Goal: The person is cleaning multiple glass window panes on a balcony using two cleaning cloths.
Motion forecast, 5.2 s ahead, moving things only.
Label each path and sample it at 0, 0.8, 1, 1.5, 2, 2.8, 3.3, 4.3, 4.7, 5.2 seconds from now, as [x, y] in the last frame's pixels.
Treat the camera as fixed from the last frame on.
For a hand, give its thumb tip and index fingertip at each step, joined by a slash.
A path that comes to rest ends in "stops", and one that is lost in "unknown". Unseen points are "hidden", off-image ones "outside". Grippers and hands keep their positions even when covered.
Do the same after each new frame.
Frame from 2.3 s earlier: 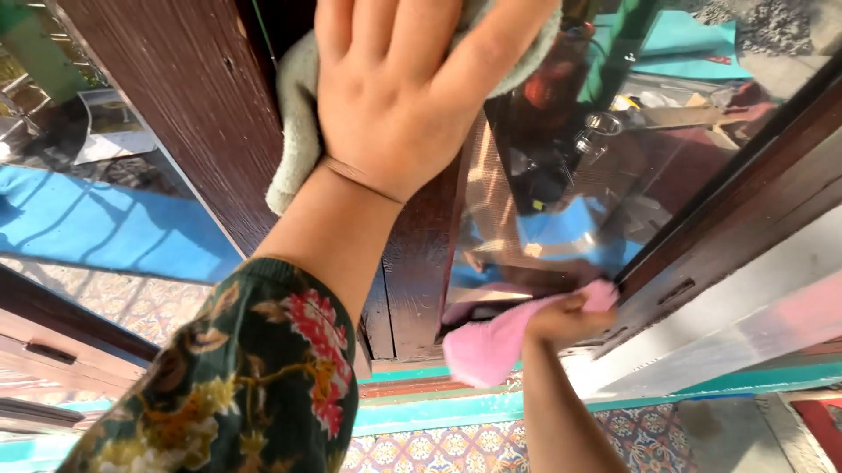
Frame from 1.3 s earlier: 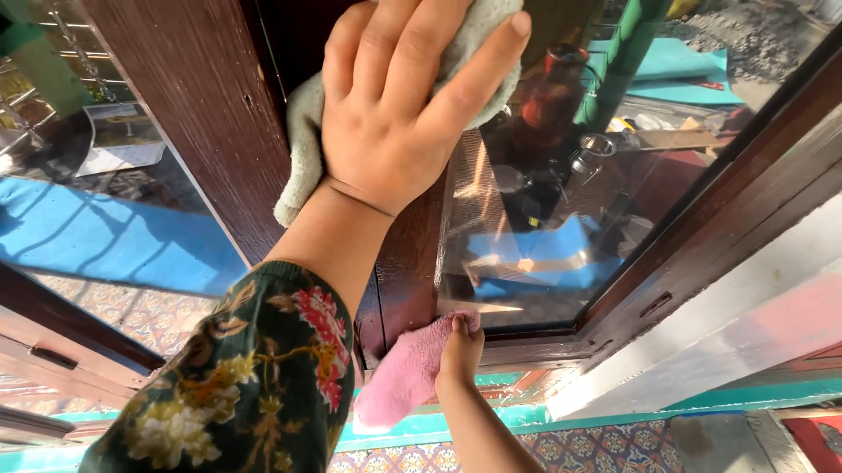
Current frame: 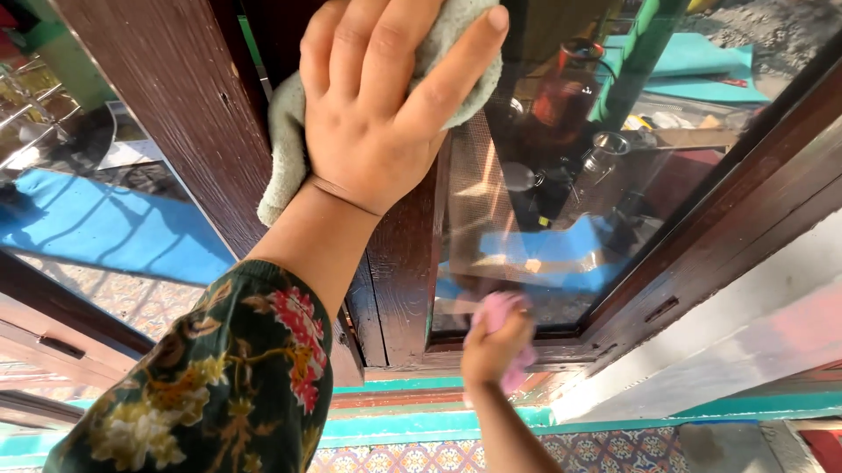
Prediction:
pale green cleaning cloth: [414, 72] [395, 67] [393, 61] [390, 60] [377, 36] [424, 47] [426, 85] [405, 88] outside outside
pink cleaning cloth: [503, 335] [485, 319] [467, 357] [550, 294] [505, 323] [517, 291] outside outside [546, 121] outside
left hand: [445, 63]/[492, 15] [444, 55]/[479, 6] [431, 45]/[470, 10] [437, 53]/[469, 17] [415, 26]/outside [467, 39]/[503, 2] [464, 78]/[503, 42] [439, 102]/[471, 20] unknown
right hand: [483, 315]/[511, 301] [465, 299]/[491, 275] [440, 362]/[447, 327] [581, 245]/[598, 241] [456, 316]/[448, 298] [491, 264]/[480, 248] outside outside [468, 126]/[431, 95] unknown

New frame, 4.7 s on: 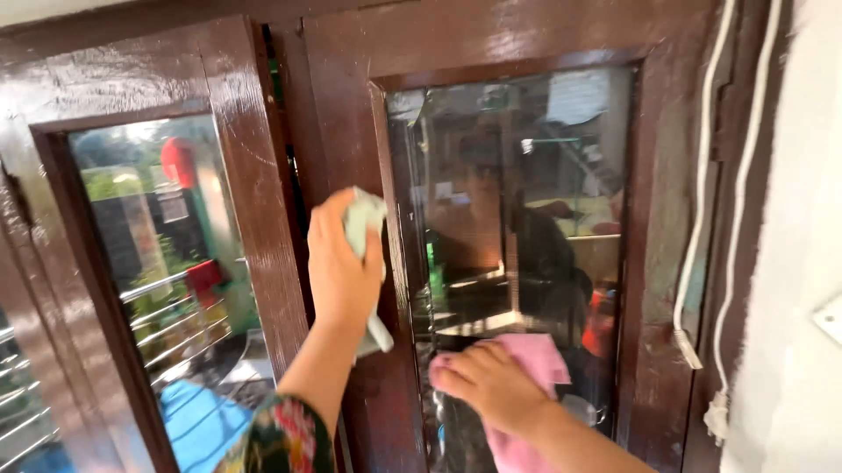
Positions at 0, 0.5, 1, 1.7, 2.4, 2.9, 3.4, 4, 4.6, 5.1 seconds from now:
pale green cleaning cloth: [366, 250] [394, 239] [398, 243] [392, 242] [391, 244] [402, 239] stops
pink cleaning cloth: [516, 392] [583, 235] [520, 337] [494, 245] [506, 427] [460, 266] [516, 431] [477, 340] [525, 236] [455, 310]
left hand: [373, 234]/[355, 197] [389, 218]/[372, 185] [392, 224]/[377, 190] [390, 223]/[374, 187] [391, 221]/[371, 186] [401, 221]/[382, 184] [398, 223]/[381, 190] [393, 228]/[375, 192] [403, 226]/[382, 190] [402, 229]/[383, 195]
right hand: [466, 391]/[440, 373] [549, 123]/[556, 96] [465, 320]/[451, 296] [451, 135]/[460, 114] [457, 422]/[450, 397] [441, 171]/[431, 145] [488, 434]/[460, 387] [468, 266]/[462, 241] [532, 129]/[547, 108] [437, 238]/[433, 205]

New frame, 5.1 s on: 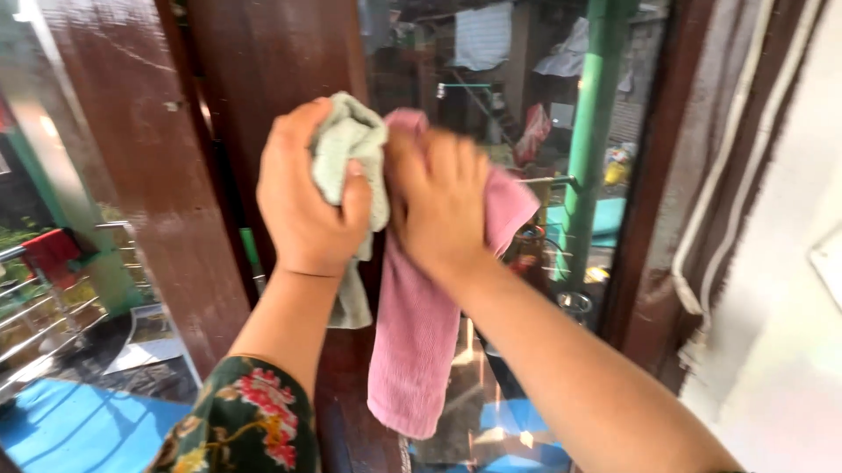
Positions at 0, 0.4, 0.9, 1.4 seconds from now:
pale green cleaning cloth: [351, 184] [352, 184] [350, 193] [339, 196]
pink cleaning cloth: [428, 269] [502, 425] [487, 270] [526, 346]
left hand: [354, 165]/[323, 114] [352, 158]/[325, 115] [348, 171]/[320, 119] [337, 171]/[307, 117]
right hand: [398, 178]/[393, 131] [460, 399]/[435, 389] [484, 156]/[490, 110] [523, 272]/[517, 266]

